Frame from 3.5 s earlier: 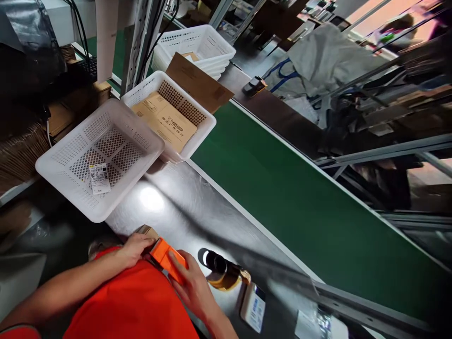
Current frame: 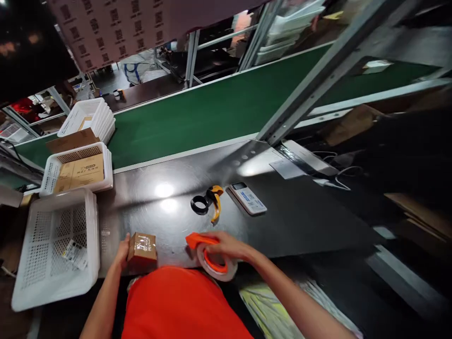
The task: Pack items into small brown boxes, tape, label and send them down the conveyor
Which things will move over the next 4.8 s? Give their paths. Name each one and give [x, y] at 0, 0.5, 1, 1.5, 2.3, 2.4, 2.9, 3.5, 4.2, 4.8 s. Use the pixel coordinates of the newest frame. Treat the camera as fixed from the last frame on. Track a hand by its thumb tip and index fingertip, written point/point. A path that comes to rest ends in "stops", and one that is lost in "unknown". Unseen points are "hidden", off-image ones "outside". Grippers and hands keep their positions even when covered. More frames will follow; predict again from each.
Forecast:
orange tape dispenser: [210, 255] [228, 240] stops
white printed shipping label: [76, 255] [71, 249] [68, 249] [142, 254] [140, 249] [143, 252] [145, 256] [144, 260] [143, 263] [138, 238]

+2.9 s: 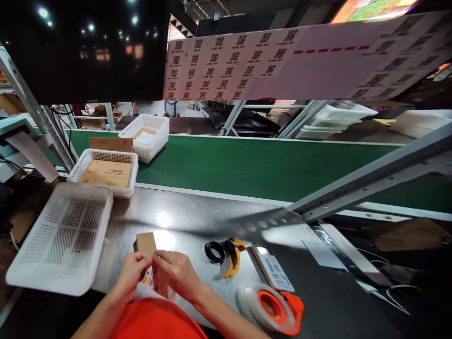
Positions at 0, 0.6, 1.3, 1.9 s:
white printed shipping label: [157, 281] [153, 284] [151, 286] [147, 255]
right hand: [155, 259]/[155, 263] [155, 261]/[151, 263] [154, 264]/[151, 267] [158, 242]/[160, 242]

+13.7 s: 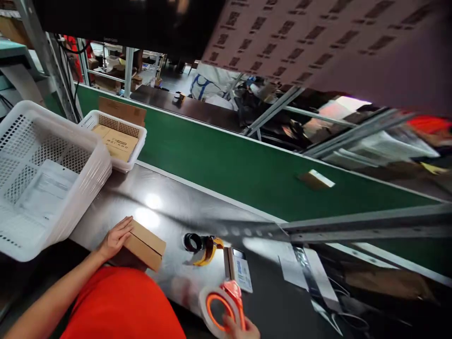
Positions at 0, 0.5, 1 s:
orange tape dispenser: hidden [147, 246] [137, 245]
larger brown cardboard box: [143, 245] [142, 246] [130, 240]
left hand: [129, 232]/[136, 225] [129, 233]/[137, 227] [138, 229]/[138, 241]

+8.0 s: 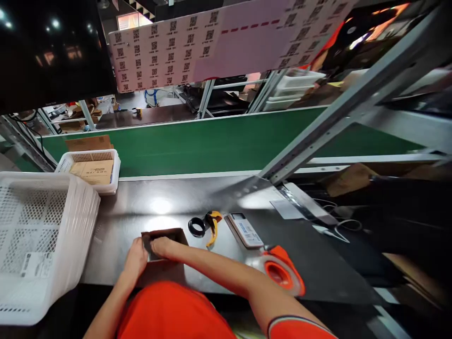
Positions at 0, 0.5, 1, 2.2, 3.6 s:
orange tape dispenser: [279, 271] [279, 271] [279, 271] [270, 284] [179, 264]
larger brown cardboard box: [165, 252] [164, 252] [164, 253] [164, 260] [153, 258]
flat white plastic packet: hidden [150, 250] [165, 258] hidden hidden
left hand: [142, 249]/[147, 241] [143, 251]/[148, 242] [165, 257]/[156, 244] [151, 255]/[157, 250] [131, 240]/[135, 246]

